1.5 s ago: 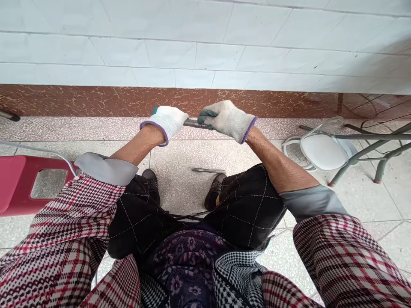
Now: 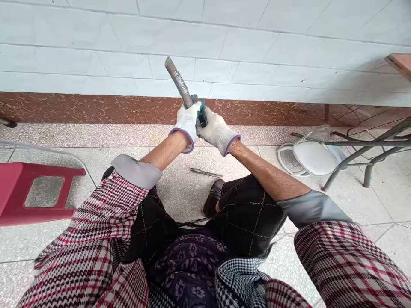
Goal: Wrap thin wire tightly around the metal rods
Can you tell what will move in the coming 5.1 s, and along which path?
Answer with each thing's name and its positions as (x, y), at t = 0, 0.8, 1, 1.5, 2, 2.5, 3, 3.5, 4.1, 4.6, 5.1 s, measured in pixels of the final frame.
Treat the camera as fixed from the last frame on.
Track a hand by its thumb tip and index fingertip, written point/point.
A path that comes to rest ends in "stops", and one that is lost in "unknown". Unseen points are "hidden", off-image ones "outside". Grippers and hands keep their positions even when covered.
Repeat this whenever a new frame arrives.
thick metal rod wrapped with wire: (181, 86) (206, 100) (205, 104) (208, 103) (210, 132) (202, 131) (203, 115) (202, 160) (202, 129) (201, 119) (204, 134)
left hand: (201, 102)/(198, 95) (197, 112)/(198, 104) (200, 117)/(199, 107) (193, 138)/(197, 138) (200, 149)/(200, 146) (193, 126)/(199, 125) (196, 147)/(201, 147) (192, 154)/(195, 152) (198, 134)/(202, 134) (195, 145)/(200, 145) (199, 150)/(201, 147)
right hand: (193, 126)/(193, 114) (214, 115)/(211, 111) (213, 118)/(211, 115) (217, 118)/(214, 123) (217, 136)/(218, 137) (207, 137)/(209, 133) (210, 123)/(213, 129) (204, 153)/(203, 154) (207, 135)/(210, 134) (206, 128)/(208, 135) (209, 140)/(211, 141)

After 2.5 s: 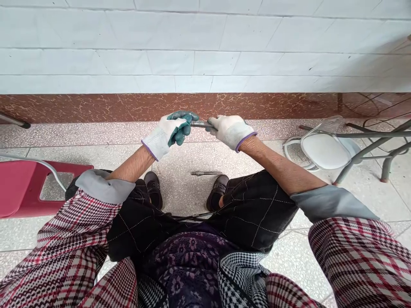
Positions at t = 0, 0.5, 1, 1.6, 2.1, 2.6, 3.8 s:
thick metal rod wrapped with wire: (202, 125) (202, 109) (202, 154) (202, 123) (199, 113) (203, 128) (205, 123)
left hand: (191, 120)/(197, 119) (195, 142)/(200, 141) (191, 148)/(195, 147) (197, 128)/(200, 128) (194, 140)/(199, 139) (199, 145)/(201, 141) (200, 142)/(203, 141)
right hand: (207, 131)/(209, 128) (210, 117)/(212, 123) (202, 147)/(203, 148) (206, 129)/(210, 128) (204, 122)/(207, 129) (208, 135)/(210, 135) (212, 130)/(215, 134)

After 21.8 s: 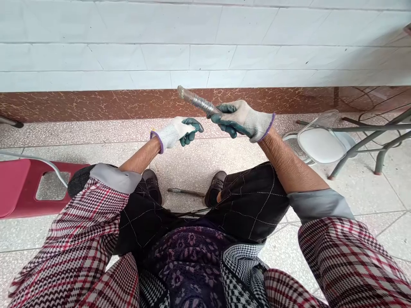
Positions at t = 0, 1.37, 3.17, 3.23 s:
thick metal rod wrapped with wire: (204, 104) hidden (302, 39) (299, 45)
left hand: (198, 129)/(199, 129) (201, 131)/(196, 132) (179, 137)/(180, 137) (180, 141)/(181, 140)

